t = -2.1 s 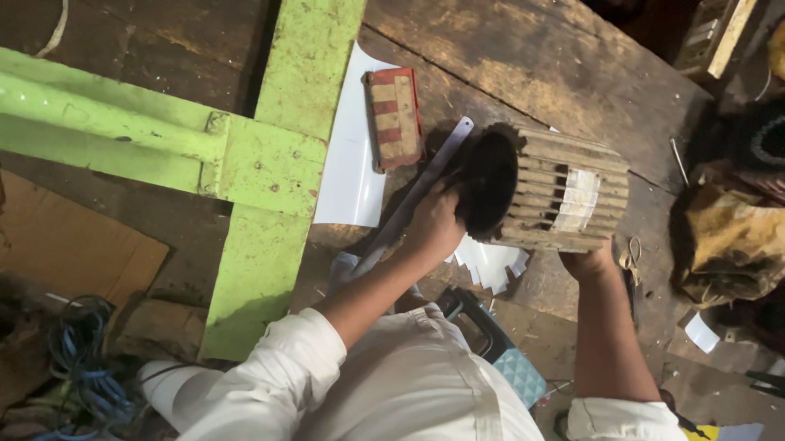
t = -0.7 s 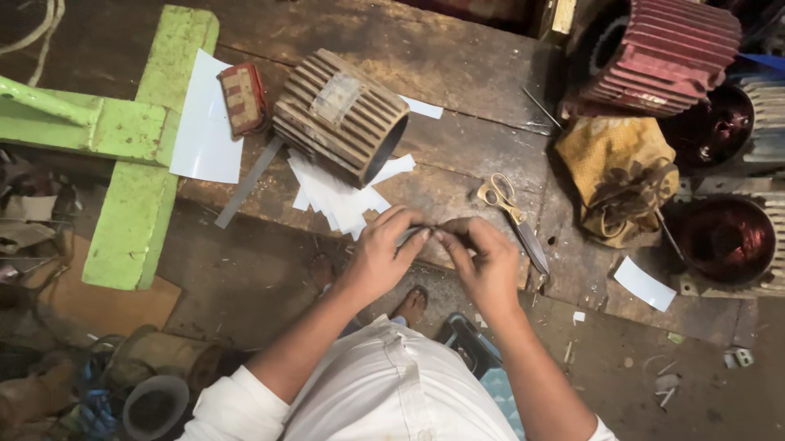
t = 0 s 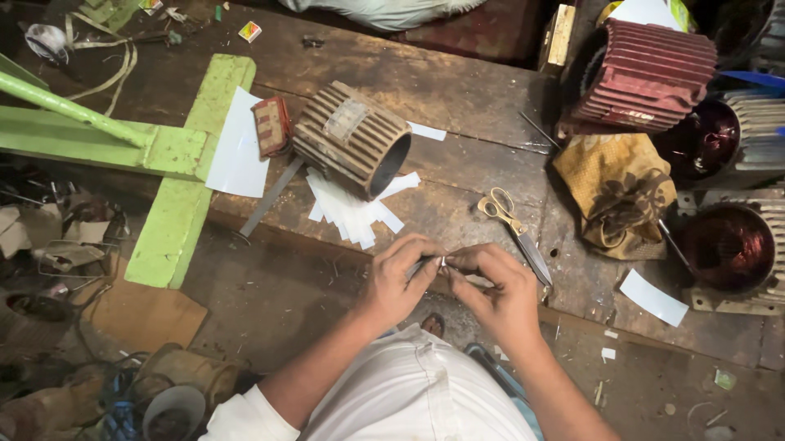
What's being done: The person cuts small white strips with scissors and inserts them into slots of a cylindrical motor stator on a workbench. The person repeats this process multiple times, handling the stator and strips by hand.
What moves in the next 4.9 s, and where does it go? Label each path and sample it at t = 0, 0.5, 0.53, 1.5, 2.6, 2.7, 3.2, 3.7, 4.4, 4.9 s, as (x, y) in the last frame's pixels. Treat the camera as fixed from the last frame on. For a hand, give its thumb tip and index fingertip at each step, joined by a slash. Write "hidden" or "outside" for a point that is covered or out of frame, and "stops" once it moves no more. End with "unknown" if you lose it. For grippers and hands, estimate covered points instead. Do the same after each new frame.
brass-handled scissors: (515, 230) (515, 230) (515, 230) (515, 230) (515, 230) (515, 230) (515, 230) (515, 230) (508, 271) (502, 269)
small white insulation strip: (442, 262) (419, 277) (420, 283) (418, 265) (435, 258) (439, 264) (439, 283) (482, 259) (454, 236) (454, 238)
left hand: (434, 260)/(437, 250) (426, 251)/(427, 241) (425, 252)/(425, 243) (412, 274)/(415, 238) (430, 252)/(432, 244) (435, 254)/(438, 247) (448, 257)/(445, 253) (476, 255)/(477, 245) (465, 275)/(473, 254) (462, 280)/(472, 259)
right hand: (451, 279)/(456, 263) (442, 255)/(445, 247) (442, 256)/(445, 248) (432, 272)/(436, 267) (444, 274)/(452, 267) (448, 262)/(454, 260) (464, 275)/(468, 271) (485, 269)/(492, 269) (492, 259)/(499, 242) (486, 283)/(493, 255)

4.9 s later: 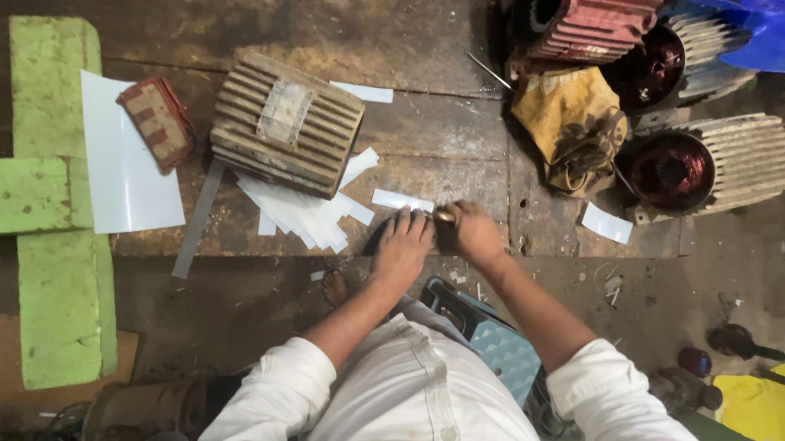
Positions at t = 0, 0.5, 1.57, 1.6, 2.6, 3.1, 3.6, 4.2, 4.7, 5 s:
brass-handled scissors: (459, 224) (480, 225) (452, 221) (456, 229) (465, 204) (469, 192) stops
small white insulation strip: (404, 201) (417, 200) (396, 201) (396, 201) (393, 200) (416, 177) (364, 203) (348, 185) hidden hidden
left hand: (420, 243)/(426, 218) (424, 225)/(440, 212) (420, 233)/(421, 222) (418, 237)/(420, 225) (416, 233)/(426, 221) (407, 217)/(395, 213) (353, 209)/(351, 200) (303, 224)/(302, 214) (279, 246)/(278, 238) (278, 245)/(278, 235)
right hand: (443, 238)/(444, 209) (453, 201)/(449, 210) (438, 213)/(451, 199) (435, 214)/(448, 200) (449, 191)/(459, 179) (430, 161)/(417, 149) (373, 211)/(373, 193) (341, 191)/(344, 175) (312, 184)/(314, 174) (308, 176)/(318, 166)

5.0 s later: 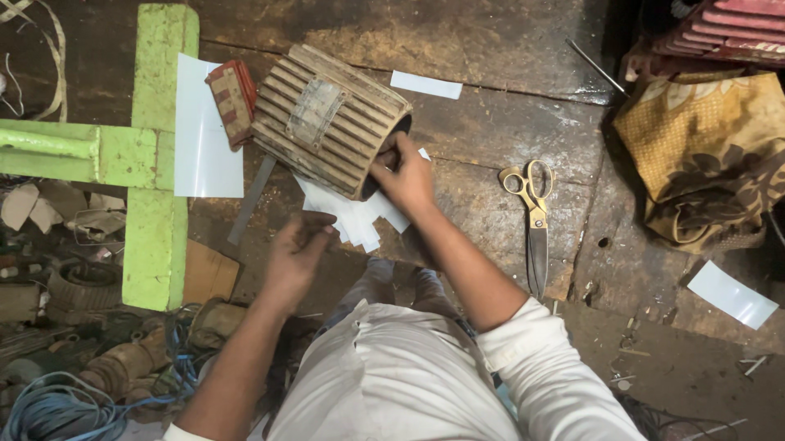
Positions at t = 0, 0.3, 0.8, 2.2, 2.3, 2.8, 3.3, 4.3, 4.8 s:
small white insulation strip: hidden hidden hidden (393, 217) (400, 226) (369, 269) (357, 333) (409, 292) (447, 270)
left hand: (328, 231)/(331, 221) (301, 216)/(301, 206) (249, 115)/(239, 103) (362, 233)/(351, 216) (385, 239)/(380, 215) (363, 261)/(363, 254) (352, 313)/(355, 299) (410, 310)/(404, 270) (438, 273)/(437, 262)
right hand: (372, 166)/(385, 156) (377, 175)/(386, 157) (377, 182)/(382, 165) (436, 254)/(429, 230) (428, 232)/(424, 220) (380, 290)/(382, 273) (382, 310)/(387, 305) (426, 294)/(431, 284) (466, 276)/(466, 264)

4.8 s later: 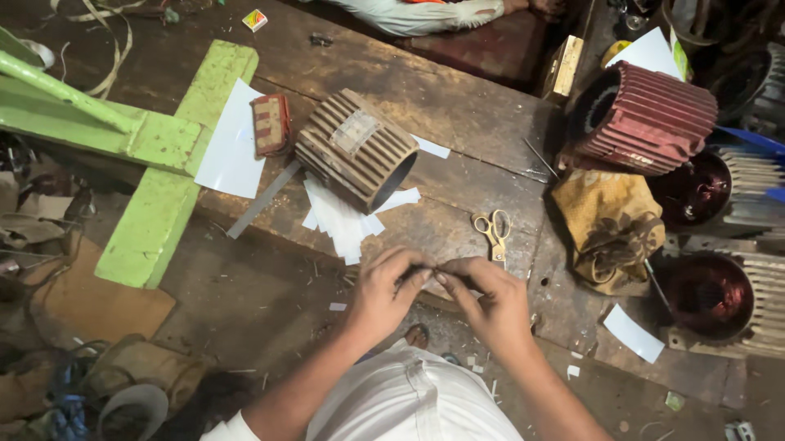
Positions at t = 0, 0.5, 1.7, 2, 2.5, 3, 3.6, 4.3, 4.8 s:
brass-handled scissors: (497, 250) (497, 250) (510, 267) (492, 296) (491, 300) (507, 289) (509, 291) (490, 287) (486, 287)
small white insulation strip: (433, 273) (444, 279) (433, 244) (438, 251) (438, 252) (456, 247) (470, 263) (433, 245) (434, 250)
left hand: (426, 274)/(426, 265) (437, 265)/(437, 258) (457, 270)/(462, 262) (444, 291)/(456, 271) (441, 290)/(453, 273) (458, 257)/(469, 241) (468, 280)/(460, 260) (457, 274)/(460, 268) (435, 295)/(449, 270)
right hand: (447, 281)/(448, 271) (454, 274)/(460, 272) (499, 252)/(522, 239) (471, 276)/(480, 264) (465, 295)/(475, 267) (492, 267)/(503, 263) (480, 265)/(485, 263) (481, 270)/(494, 268) (469, 268)/(480, 268)

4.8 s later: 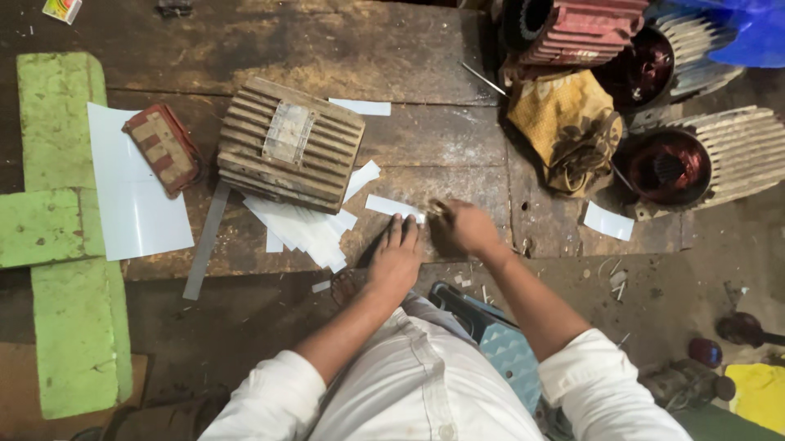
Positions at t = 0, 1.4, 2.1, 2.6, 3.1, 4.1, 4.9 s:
beige ribbed motor stator: (291, 146) (291, 146) (277, 151) (282, 148) (268, 157) (271, 153) (285, 148)
brass-handled scissors: (457, 223) (462, 193) stops
small white insulation strip: (396, 208) (359, 203) (337, 200) (324, 199) hidden hidden hidden
left hand: (414, 251)/(418, 221) (334, 196)/(329, 186) (282, 170)/(241, 130) (283, 171)/(244, 129) (177, 158)/(156, 161) (184, 151)/(174, 156) (367, 227)/(363, 213)
right hand: (435, 211)/(444, 206) (360, 215)/(361, 191) (307, 196)/(302, 185) (318, 207)/(322, 200) (308, 206)/(319, 199) (338, 235)/(335, 219) (387, 223)/(387, 209)

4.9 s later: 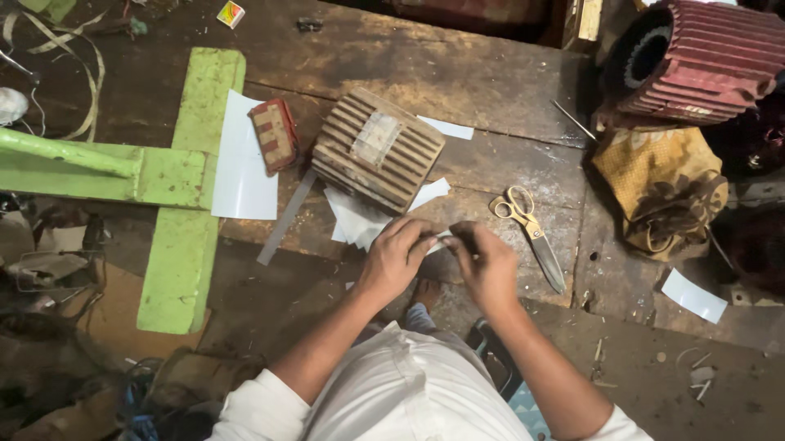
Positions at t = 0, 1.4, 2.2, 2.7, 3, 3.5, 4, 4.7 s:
brass-handled scissors: (532, 230) (532, 230) (532, 230) (532, 230) (532, 230) (540, 222) (519, 269) (518, 252)
small white insulation strip: (439, 240) (469, 270) (489, 258) (475, 277) (475, 286) (444, 225) (451, 234) (448, 233)
left hand: (433, 240)/(432, 227) (460, 282)/(459, 254) (478, 258)/(479, 246) (483, 258)/(479, 245) (484, 265)/(479, 256) (475, 242)/(480, 233) (466, 269)/(473, 252) (469, 273)/(474, 252)
right hand: (452, 241)/(455, 227) (472, 275)/(481, 272) (505, 275)/(509, 261) (494, 260)/(499, 255) (493, 277)/(497, 269) (532, 223)/(549, 193) (502, 252)/(500, 236) (502, 247)/(495, 225)

